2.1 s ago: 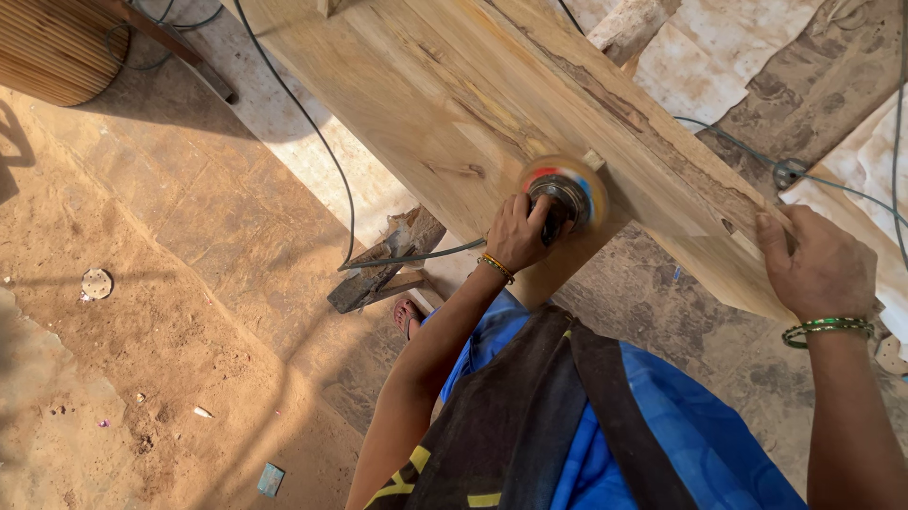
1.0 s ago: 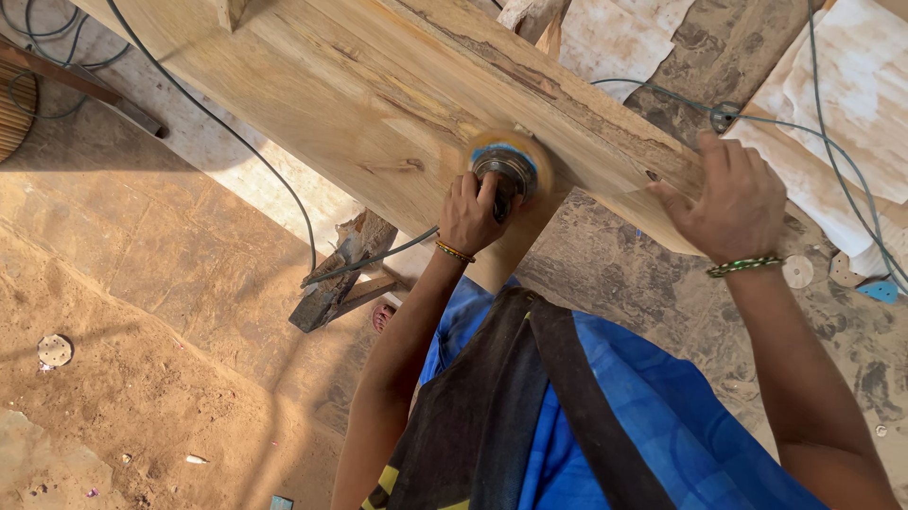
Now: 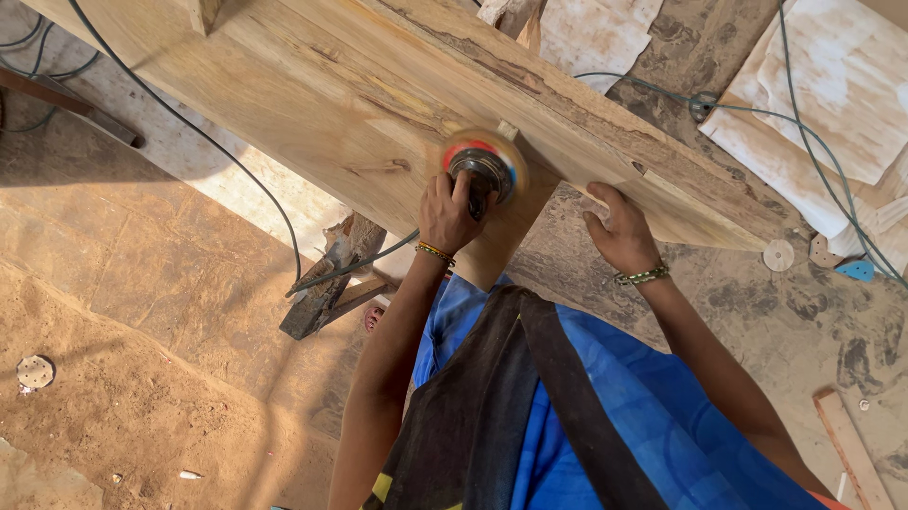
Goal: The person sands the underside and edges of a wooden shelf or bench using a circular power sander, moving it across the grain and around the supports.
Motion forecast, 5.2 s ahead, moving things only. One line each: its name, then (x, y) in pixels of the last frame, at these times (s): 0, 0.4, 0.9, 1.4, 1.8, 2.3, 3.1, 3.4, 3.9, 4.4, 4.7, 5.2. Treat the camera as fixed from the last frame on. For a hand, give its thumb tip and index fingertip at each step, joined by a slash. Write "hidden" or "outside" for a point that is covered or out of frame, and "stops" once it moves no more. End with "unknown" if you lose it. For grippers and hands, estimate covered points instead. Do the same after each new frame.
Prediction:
round power sander with red and blue pad: (478, 173) (476, 170) (484, 166) (506, 177) (517, 175) (536, 161) (583, 129) (607, 103) (600, 91) (548, 144) (543, 142) (607, 125)
left hand: (492, 193)/(468, 171) (488, 185)/(466, 166) (481, 205)/(467, 185) (495, 219)/(477, 200) (513, 218)/(491, 198) (510, 204)/(508, 186) (517, 168)/(541, 148) (519, 145)/(547, 128) (519, 142)/(550, 125) (545, 181)/(525, 151) (535, 175)/(518, 149) (543, 171)/(573, 151)
right hand: (585, 211)/(589, 184) (601, 189)/(599, 168) (431, 213)/(434, 184) (447, 213)/(451, 199) (457, 213)/(460, 195) (465, 203)/(467, 186) (497, 172)/(505, 153) (512, 148)/(519, 125) (506, 140)/(510, 119) (494, 175)/(498, 162) (485, 176)/(492, 161) (519, 167)/(525, 142)

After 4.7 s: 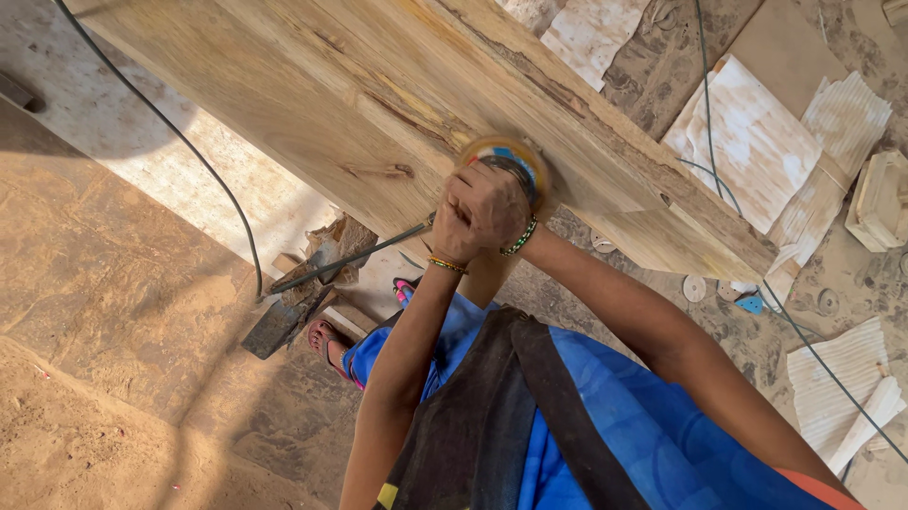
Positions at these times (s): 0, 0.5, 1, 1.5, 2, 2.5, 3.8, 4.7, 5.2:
round power sander with red and blue pad: (501, 177) (561, 168) (588, 242) (419, 231) (365, 196) (332, 188) (359, 216) (305, 165) (250, 153)
left hand: (488, 207)/(473, 179) (493, 202)/(521, 185) (563, 271)/(565, 242) (441, 257)/(430, 223) (379, 189)/(344, 156) (354, 196)/(320, 158) (384, 230)/(372, 216) (341, 189)/(333, 186) (274, 162)/(257, 162)
right hand: (446, 207)/(454, 192) (486, 204)/(492, 180) (534, 256)/(540, 241) (469, 263)/(467, 228) (456, 234)/(450, 186) (417, 264)/(414, 228) (321, 239)/(334, 225) (265, 183)/(275, 173) unknown

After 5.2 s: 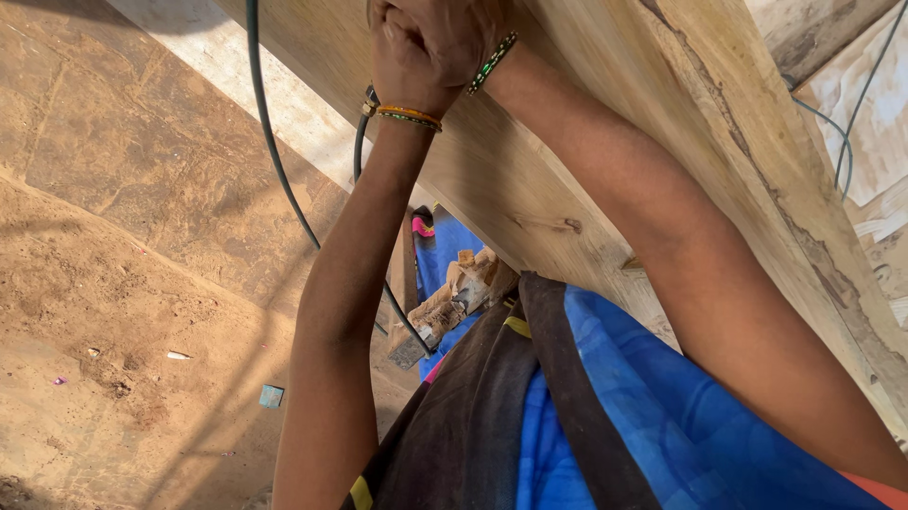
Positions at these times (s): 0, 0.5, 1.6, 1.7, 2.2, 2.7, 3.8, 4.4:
round power sander with red and blue pad: (437, 11) (468, 16) (593, 117) (584, 108) (496, 60) (484, 50) (645, 91) outside
left hand: (465, 29)/(443, 25) (496, 34)/(479, 29) (616, 144)/(613, 130) (609, 132)/(605, 118) (524, 74)/(500, 60) (522, 68)/(499, 50) (663, 109)/(654, 90) (525, 14)/outside

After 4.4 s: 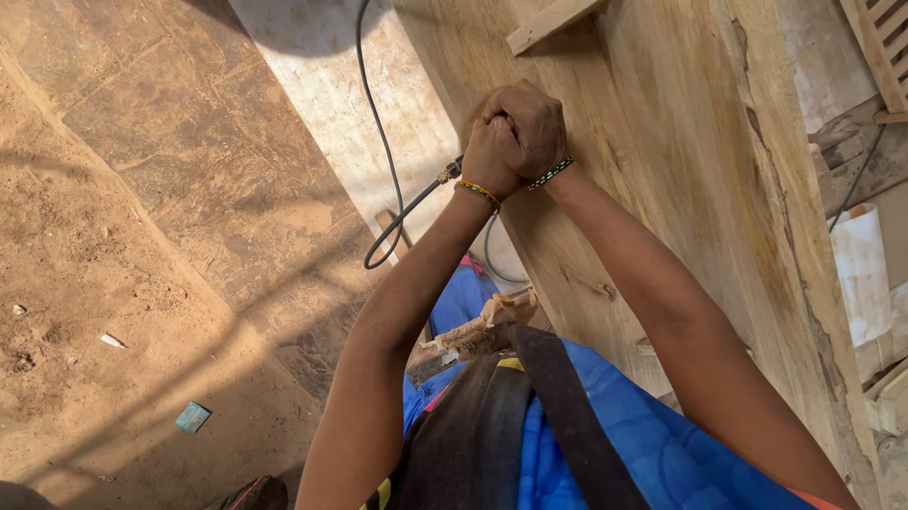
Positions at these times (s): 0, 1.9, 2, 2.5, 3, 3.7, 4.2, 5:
round power sander with red and blue pad: (511, 130) outside (429, 9) (491, 107) (605, 188) (625, 154) (597, 85) (612, 214)
left hand: (533, 154)/(526, 135) outside (460, 10)/outside (530, 125)/(524, 107) (631, 208)/(632, 190) (645, 183)/(649, 167) (624, 113)/(624, 92) (634, 242)/(638, 222)
right hand: (496, 122)/(496, 117) outside outside (485, 93)/(482, 90) (623, 178)/(615, 171) (641, 143)/(635, 138) (614, 57)/(605, 61) (629, 205)/(623, 201)

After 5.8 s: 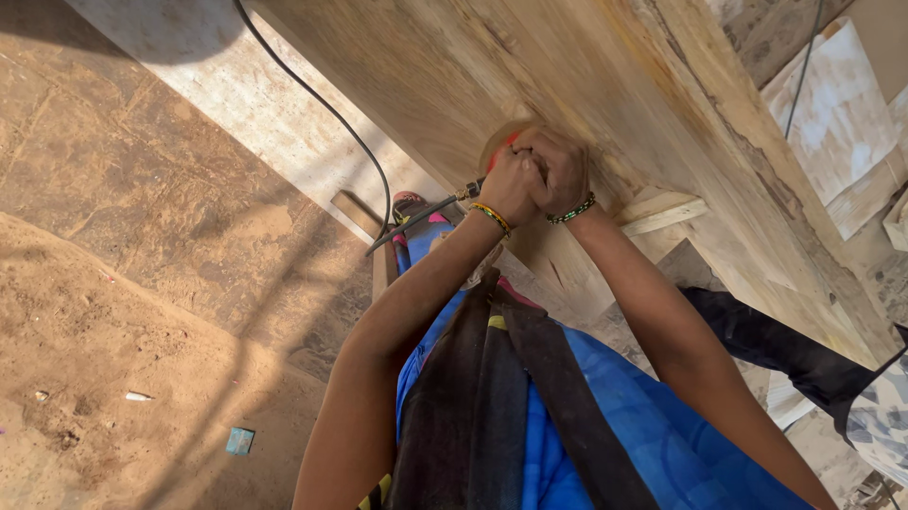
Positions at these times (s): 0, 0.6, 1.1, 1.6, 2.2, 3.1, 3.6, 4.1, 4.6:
round power sander with red and blue pad: (522, 162) (442, 100) (388, 73) (430, 85) (517, 137) (399, 59) (392, 69) (477, 132) (545, 184)
left hand: (543, 186)/(541, 178) (471, 137)/(463, 120) (424, 101)/(408, 80) (459, 121)/(451, 99) (539, 167)/(536, 147) (435, 91)/(420, 64) (426, 100)/(415, 74) (500, 166)/(498, 144) (554, 219)/(558, 203)
right hand: (524, 157)/(523, 147) (419, 92)/(423, 82) (358, 52)/(362, 46) (408, 74)/(411, 67) (512, 120)/(509, 112) (375, 41)/(378, 34) (369, 51)/(372, 45) (463, 123)/(467, 117) (537, 175)/(540, 171)

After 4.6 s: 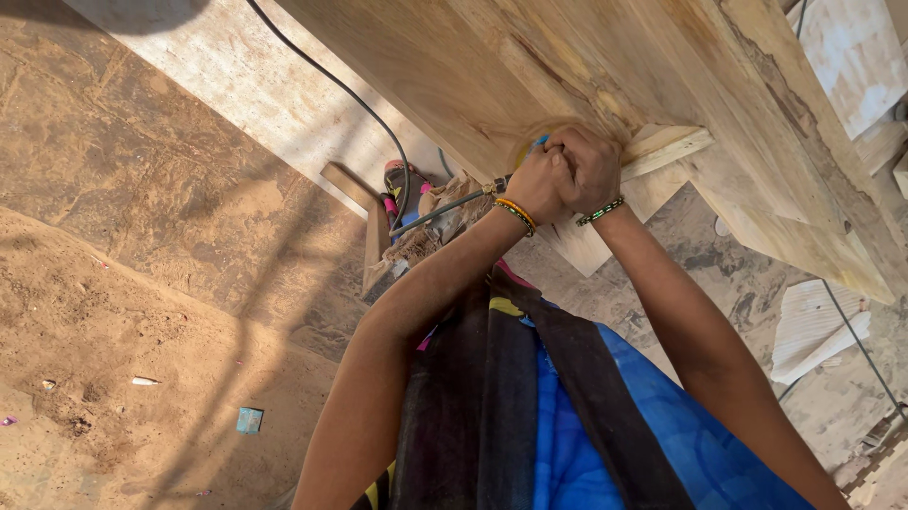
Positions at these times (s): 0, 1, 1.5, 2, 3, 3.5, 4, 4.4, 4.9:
round power sander with red and blue pad: (558, 159) (398, 100) (391, 102) (478, 152) (470, 146) (417, 113) (425, 127) (482, 165) (526, 236)
left hand: (567, 194)/(572, 176) (422, 127)/(407, 97) (420, 129)/(407, 97) (507, 189)/(505, 162) (499, 182)/(494, 157) (440, 132)/(430, 114) (451, 151)/(442, 125) (511, 194)/(508, 169) (556, 257)/(556, 234)

